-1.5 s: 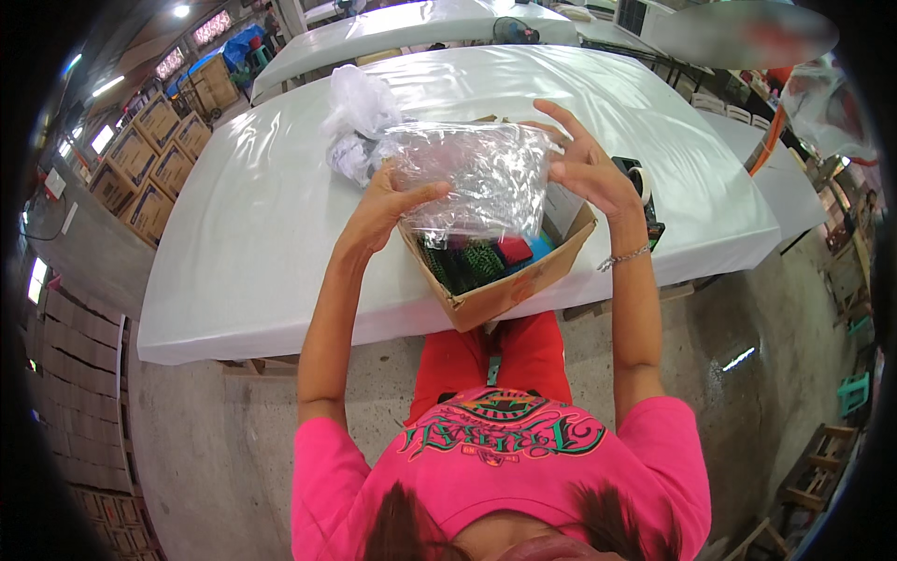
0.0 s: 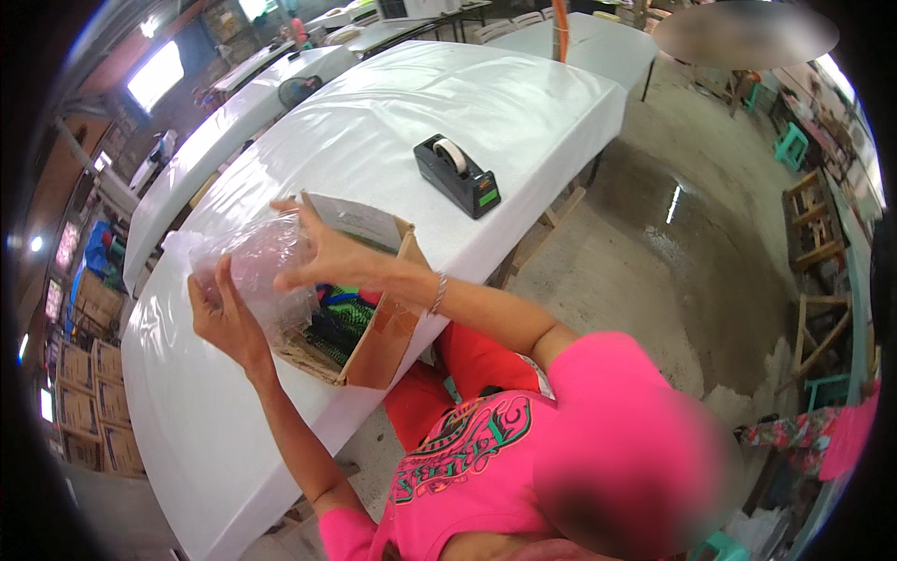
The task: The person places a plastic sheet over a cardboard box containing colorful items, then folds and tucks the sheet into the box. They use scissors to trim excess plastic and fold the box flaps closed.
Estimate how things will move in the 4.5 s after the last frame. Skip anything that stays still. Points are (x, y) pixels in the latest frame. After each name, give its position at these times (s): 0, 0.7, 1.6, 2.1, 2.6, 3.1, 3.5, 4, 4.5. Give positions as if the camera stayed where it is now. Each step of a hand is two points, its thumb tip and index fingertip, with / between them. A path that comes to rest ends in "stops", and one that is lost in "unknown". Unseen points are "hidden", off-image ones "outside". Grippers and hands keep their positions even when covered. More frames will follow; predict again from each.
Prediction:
clear plastic sheet: (261, 269) (303, 281) (265, 273) (282, 272) (283, 279) (290, 286) (283, 292) (270, 281) (270, 257)
left hand: (218, 257)/(224, 266) (253, 282)/(237, 257) (197, 277)/(199, 279) (218, 280)/(223, 283) (217, 293)/(223, 295) (229, 296)/(233, 299) (224, 307)/(227, 309) (201, 316)/(208, 316) (226, 313)/(232, 308)
right hand: (282, 278)/(274, 222) (312, 270)/(307, 255) (321, 249)/(311, 196) (313, 220)/(308, 212) (299, 223)/(298, 213) (291, 225)/(287, 202) (300, 208)/(293, 188) (317, 214)/(309, 187) (284, 278)/(274, 251)

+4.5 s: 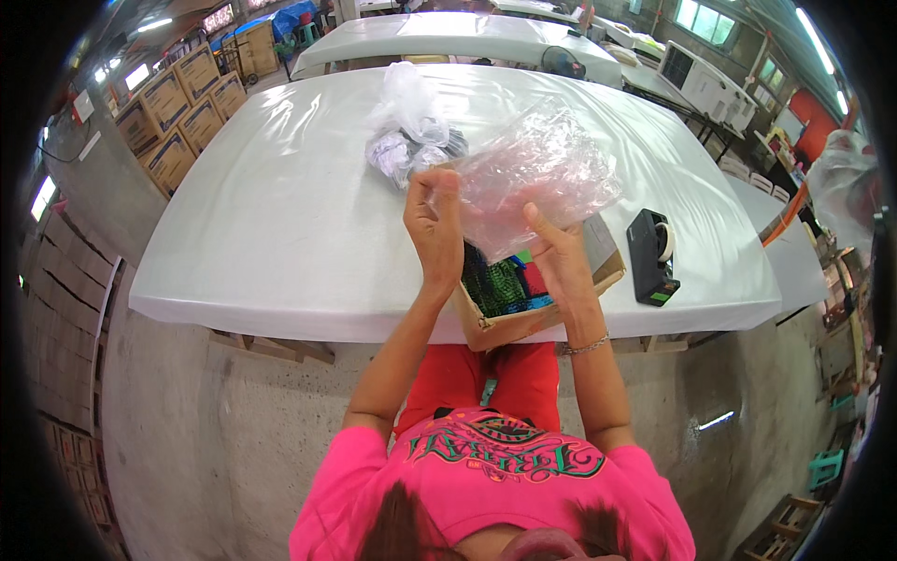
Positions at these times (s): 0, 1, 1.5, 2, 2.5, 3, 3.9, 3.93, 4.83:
clear plastic sheet: (533, 182) (497, 173) (544, 116) (532, 119) (537, 118) (531, 132) (539, 149) stops
left hand: (449, 176)/(452, 178) (479, 171)/(480, 159) (531, 128)/(534, 135) (524, 138)/(513, 147) (525, 139)/(519, 151) (521, 140)/(446, 90) (529, 153)/(522, 144) (529, 153)/(524, 144) (531, 150)/(535, 147)
right hand: (531, 210)/(531, 180) (529, 232)/(531, 199) (553, 146)/(555, 134) (532, 166)/(533, 158) (536, 166)/(537, 159) (550, 166)/(554, 156) (557, 153)/(577, 130) (554, 154)/(574, 130) (543, 171)/(548, 150)

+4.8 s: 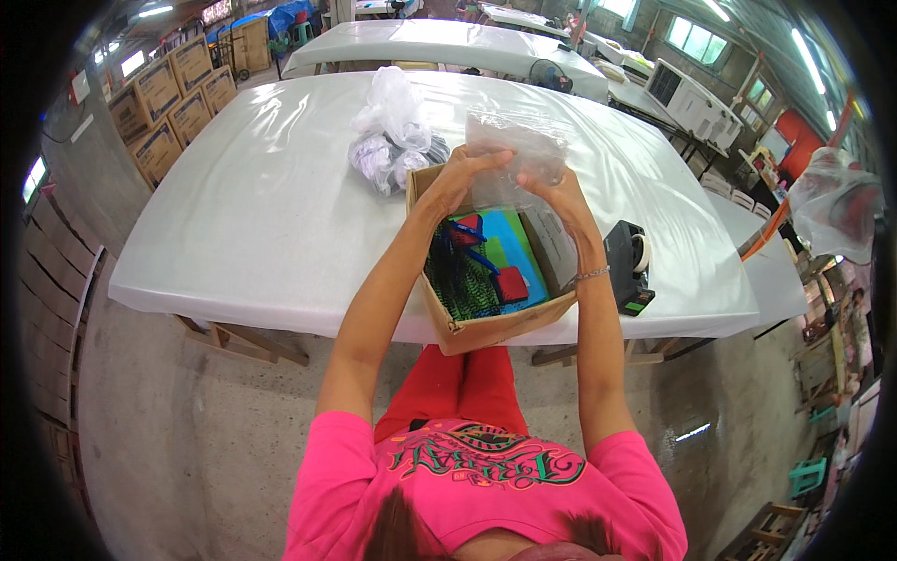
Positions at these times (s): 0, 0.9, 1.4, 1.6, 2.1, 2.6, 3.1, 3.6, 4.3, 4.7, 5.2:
clear plastic sheet: (514, 157) (538, 151) (553, 145) (550, 147) (586, 138) (566, 151) (570, 182) (565, 198) (557, 210) stops
stack of blue and green sheets: (505, 250) (505, 250) (505, 250) (505, 250) (505, 250) (505, 250) (505, 250) (505, 250) (546, 277) stops
left hand: (508, 158)/(513, 155) (482, 141)/(471, 132) (450, 175)/(453, 166) (461, 169)/(469, 164) (475, 152)/(487, 147) (509, 189)/(517, 184) (517, 244)/(535, 236) (512, 257)/(539, 257) (513, 270)/(539, 261) (512, 270)/(544, 261) (504, 268)/(535, 260)
right hand: (520, 179)/(526, 158) (543, 174)/(542, 167) (549, 167)/(554, 159) (549, 171)/(552, 162) (583, 161)/(586, 154) (570, 169)/(574, 160) (573, 195)/(588, 174) (571, 205)/(586, 184) (565, 211)/(572, 203) stops

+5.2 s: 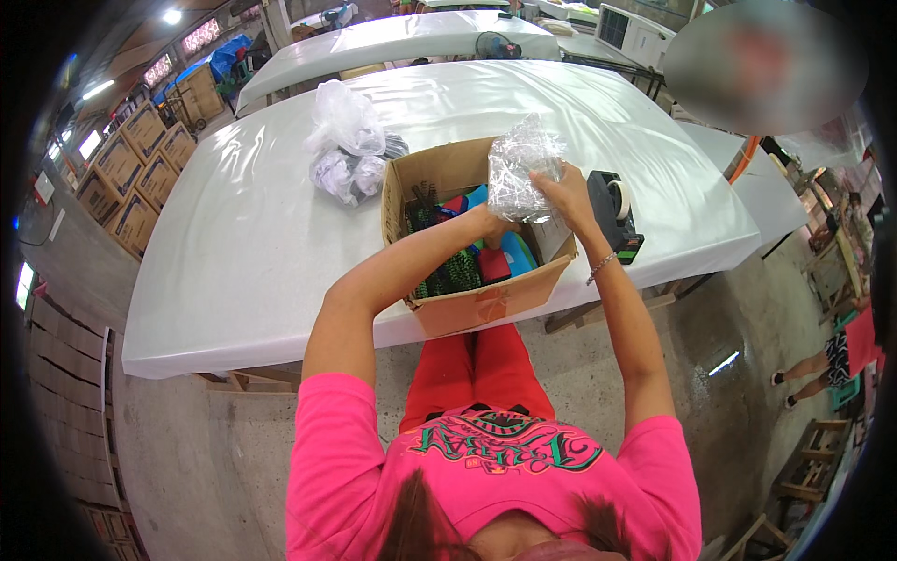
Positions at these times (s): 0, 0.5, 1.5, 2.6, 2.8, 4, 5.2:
clear plastic sheet: (524, 171) (528, 173) (507, 180) (503, 196) (500, 202) (505, 220) (496, 223)
stack of blue and green sheets: (512, 245) (515, 231) (507, 224) (465, 235) (454, 236) (447, 237) (478, 236)
left hand: (487, 245)/(517, 230) (466, 242)/(495, 235) (456, 244)/(489, 233) (472, 239)/(493, 224) (472, 238)/(490, 227) (486, 220)/(493, 211) (481, 216)/(483, 213)
right hand: (535, 175)/(540, 169) (543, 171)/(548, 159) (525, 192)/(522, 179) (496, 213)/(492, 207) (500, 228)/(495, 223) (529, 251)/(512, 239) (509, 214)/(493, 204)

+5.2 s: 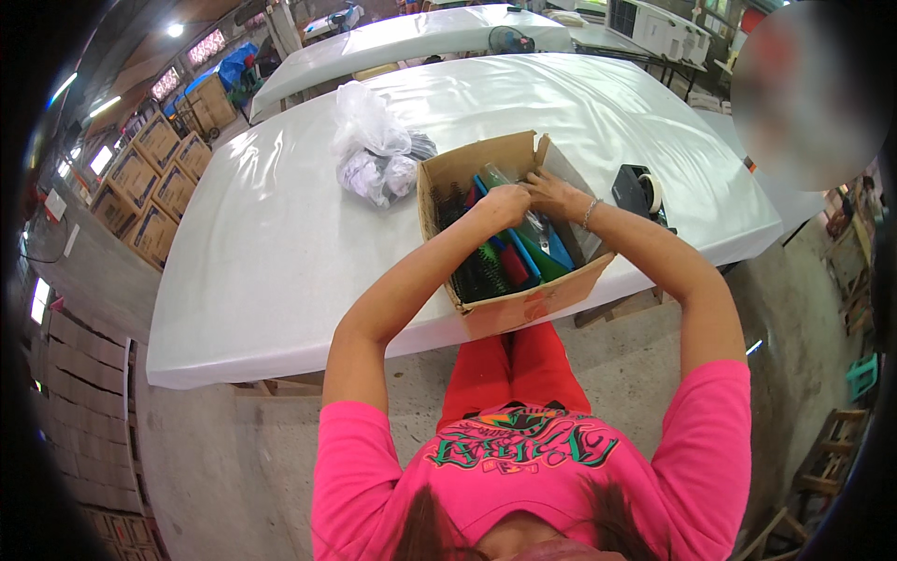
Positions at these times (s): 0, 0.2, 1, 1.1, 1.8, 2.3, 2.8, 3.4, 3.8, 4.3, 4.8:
clear plastic sheet: (527, 220) (527, 215) (524, 221) (525, 220) (533, 218) (539, 223) (546, 218) (543, 224) (550, 230) hidden hidden
stack of blue and green sheets: (528, 238) (523, 237) (524, 239) (524, 240) (532, 241) (528, 243) (547, 242) (528, 243) (532, 241) (533, 243) (527, 227)
left hand: (513, 214)/(514, 211) (514, 213)/(512, 213) (509, 216)/(512, 212) (509, 216)/(511, 213) (517, 214)/(519, 211) (522, 211)/(532, 205) (520, 210)/(539, 179) (502, 223)/(518, 220) (502, 221)/(518, 216) (507, 215)/(523, 206) (501, 232)/(504, 217)
right hand: (539, 211)/(523, 201) (545, 211)/(525, 200) (535, 211)/(519, 202) (538, 193)/(520, 187) (586, 195)/(603, 205) (535, 196)/(536, 163) (547, 221)/(542, 216) (521, 230)/(517, 232) (510, 222)/(514, 229) (517, 229)/(521, 235) (525, 181)/(518, 170)

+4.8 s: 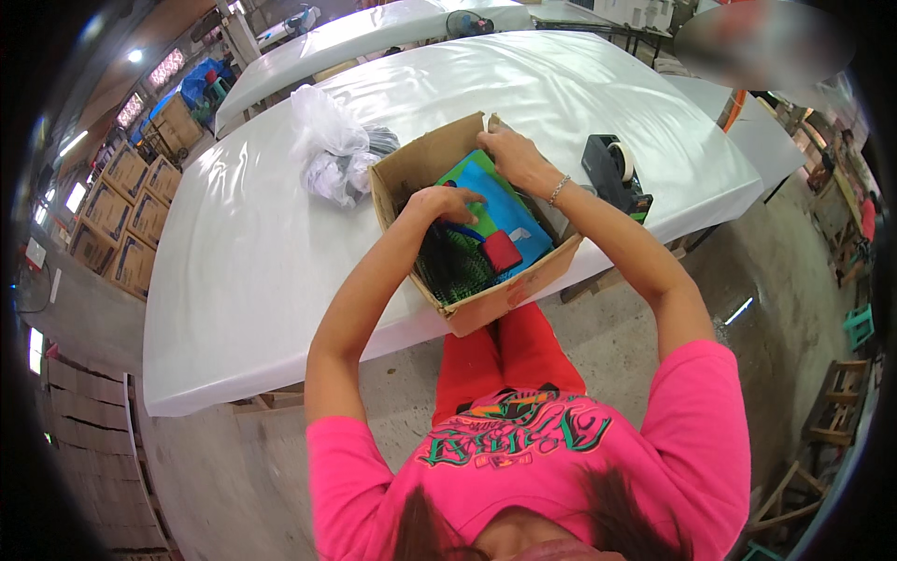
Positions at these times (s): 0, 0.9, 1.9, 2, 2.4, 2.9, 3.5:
black-handled scissors: hidden (580, 190) (603, 190) (610, 177) (571, 124) (585, 137) (593, 144)
left hand: (471, 217)/(473, 201) (402, 209)/(365, 188) (395, 207)/(372, 185) (394, 204)/(370, 184) (493, 143)/(491, 143) (529, 153)/(516, 156) (525, 153)/(519, 152)
right hand: (490, 162)/(482, 152) (567, 191)/(570, 175) (589, 216)/(601, 198) (598, 202)/(612, 184) (579, 145)/(577, 132) (612, 145)/(592, 139) (625, 158)/(606, 136)

